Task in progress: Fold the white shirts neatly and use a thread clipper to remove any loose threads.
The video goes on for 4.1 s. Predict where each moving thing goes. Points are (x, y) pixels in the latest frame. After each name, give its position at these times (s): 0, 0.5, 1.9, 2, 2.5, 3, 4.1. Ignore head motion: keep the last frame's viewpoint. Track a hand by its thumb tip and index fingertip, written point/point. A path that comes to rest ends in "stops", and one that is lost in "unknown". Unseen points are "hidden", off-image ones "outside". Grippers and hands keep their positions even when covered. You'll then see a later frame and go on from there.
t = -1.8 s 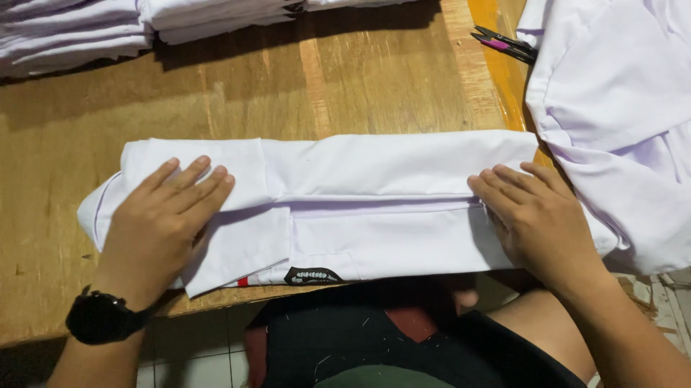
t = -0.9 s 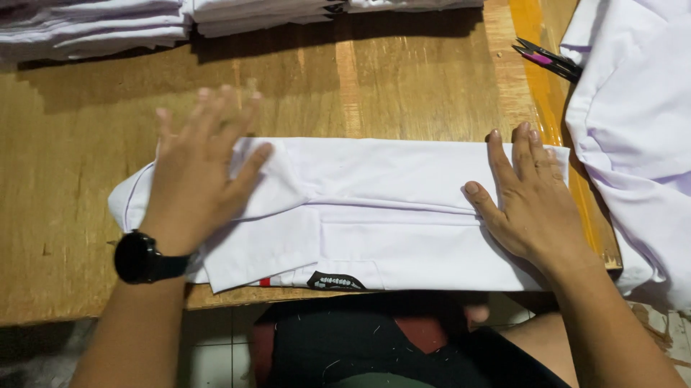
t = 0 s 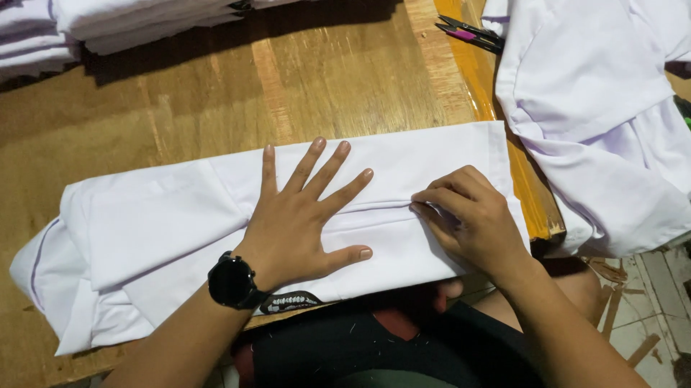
black and pink thread clipper: (472, 34) (472, 34) (454, 197) (442, 203) (435, 197) (432, 197) (428, 206)
left hand: (373, 254)/(373, 172) (385, 231)/(378, 177) (413, 199)/(421, 189) (414, 199)/(421, 190) (411, 199)/(418, 192) (411, 201)/(420, 191) (375, 195)/(389, 143)
right hand: (416, 206)/(417, 198) (464, 171)/(455, 182) (437, 208)/(447, 184) (433, 213)/(439, 191) (424, 204)/(425, 185) (422, 204)/(421, 185) (431, 210)/(409, 196)

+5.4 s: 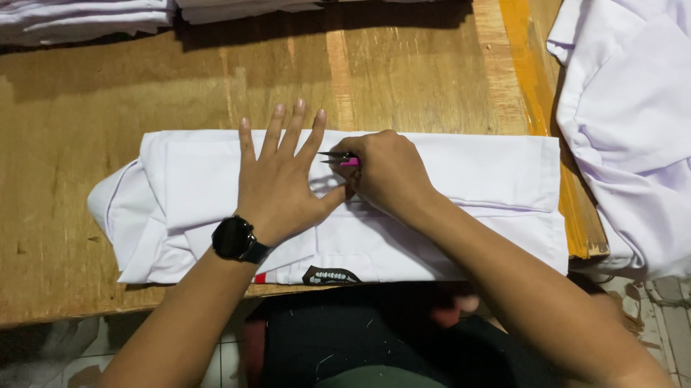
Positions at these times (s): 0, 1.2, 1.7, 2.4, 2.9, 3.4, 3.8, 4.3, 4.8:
white shirt with flag patch and badge: (340, 210) (355, 208) (367, 208) (388, 194) (371, 181) (365, 181) (353, 174) (350, 185) (348, 185)
black and pink thread clipper: (343, 160) (518, 60) stops
left hand: (352, 187)/(323, 112) (429, 263)/(426, 193) (412, 236)/(415, 186) (320, 179)/(342, 150) (322, 169)/(307, 124) (299, 165)/(306, 145) (278, 184)/(283, 161) (298, 208)/(275, 151) (365, 226)/(329, 141)
right hand: (352, 169)/(334, 156) (541, 186)/(558, 194) (564, 182)/(540, 171) (442, 122)/(444, 55) (420, 248)/(446, 178) (431, 251)/(516, 190) (460, 235)/(475, 187) (454, 250)/(455, 160) (424, 88)/(438, 115)

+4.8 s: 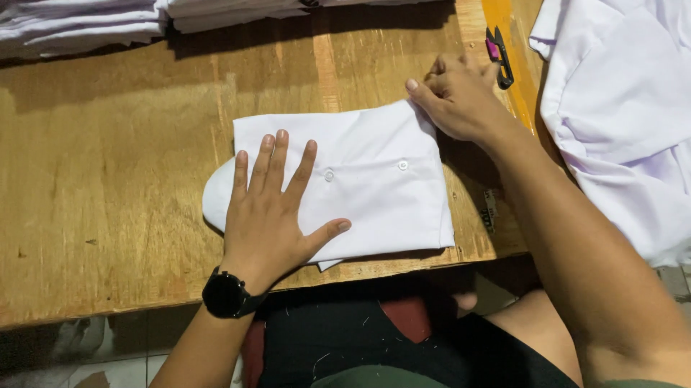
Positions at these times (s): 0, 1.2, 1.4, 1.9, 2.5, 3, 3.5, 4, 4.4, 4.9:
left hand: (349, 224)/(311, 142) (377, 216)/(357, 111) (377, 212)/(347, 105) (383, 221)/(330, 105) (337, 227)/(317, 134) (328, 250)/(288, 149) (316, 260)/(280, 167) (315, 261)/(279, 169) (314, 261)/(281, 172) (215, 181)/(257, 143)
right hand: (405, 88)/(422, 114) (467, 148)/(478, 161) (458, 119)/(460, 110) (377, 110)/(381, 101) (461, 114)/(472, 85) (442, 131)/(454, 158) (354, 185)/(355, 180) (441, 155)/(449, 131) (327, 199)/(332, 204) (275, 284)/(270, 237)

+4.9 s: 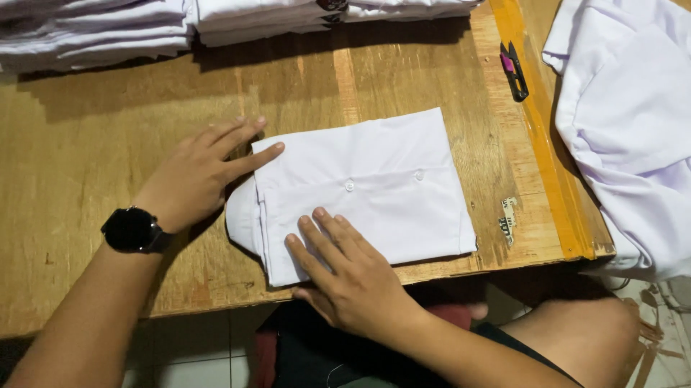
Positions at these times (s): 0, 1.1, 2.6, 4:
white shirt with flag patch and badge: (354, 194) (397, 182) (405, 159) (401, 172)
left hand: (236, 184)/(280, 147) (305, 77)/(306, 72) (335, 97)/(335, 94) (331, 84)/(315, 74)
right hand: (297, 285)/(294, 238) (492, 71)/(486, 63) (449, 51)/(455, 46) (449, 82)/(450, 102)

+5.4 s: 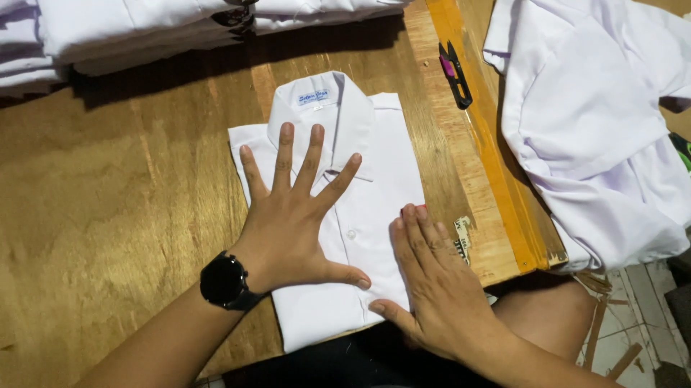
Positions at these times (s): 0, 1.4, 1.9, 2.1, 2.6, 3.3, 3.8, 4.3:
black and pink thread clipper: (455, 75) (445, 65) (449, 198) (435, 234) (422, 243) (436, 233) stops
left hand: (371, 290)/(360, 153) (428, 276)/(400, 183) stops
right hand: (368, 303)/(394, 220) (451, 85)/(466, 89) (455, 198)/(442, 212) (444, 238)/(433, 238) (427, 247)/(421, 236) (421, 240)/(423, 237) stops

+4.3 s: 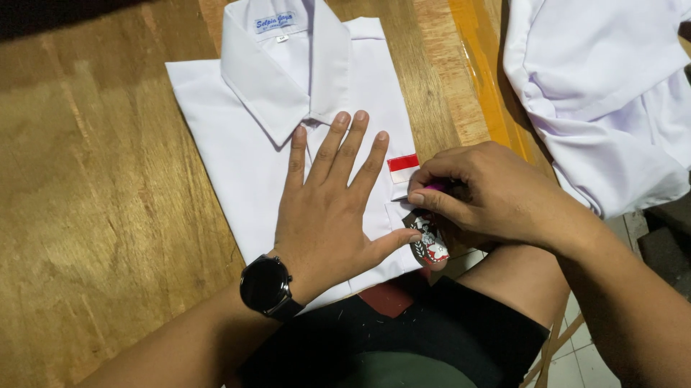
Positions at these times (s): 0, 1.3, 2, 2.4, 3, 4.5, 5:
white shirt with flag patch and badge: (308, 156) (308, 156) (308, 156) (308, 156) (308, 156) (308, 156) (347, 168)
black and pink thread clipper: (429, 191) (432, 189) (426, 200) (424, 201) (426, 196) (494, 137) (494, 137)
left hand: (424, 236)/(387, 134) (426, 235)/(387, 133) (424, 235)/(384, 132) (424, 235)/(384, 132) (425, 236)/(385, 133) (420, 230)/(381, 127) (313, 166)/(258, 87)
right hand: (411, 202)/(415, 196) (425, 201)/(419, 197) (422, 214)/(421, 191) (416, 213)/(416, 193) (419, 207)/(421, 188) (416, 279)/(418, 245) (379, 333)/(371, 311)

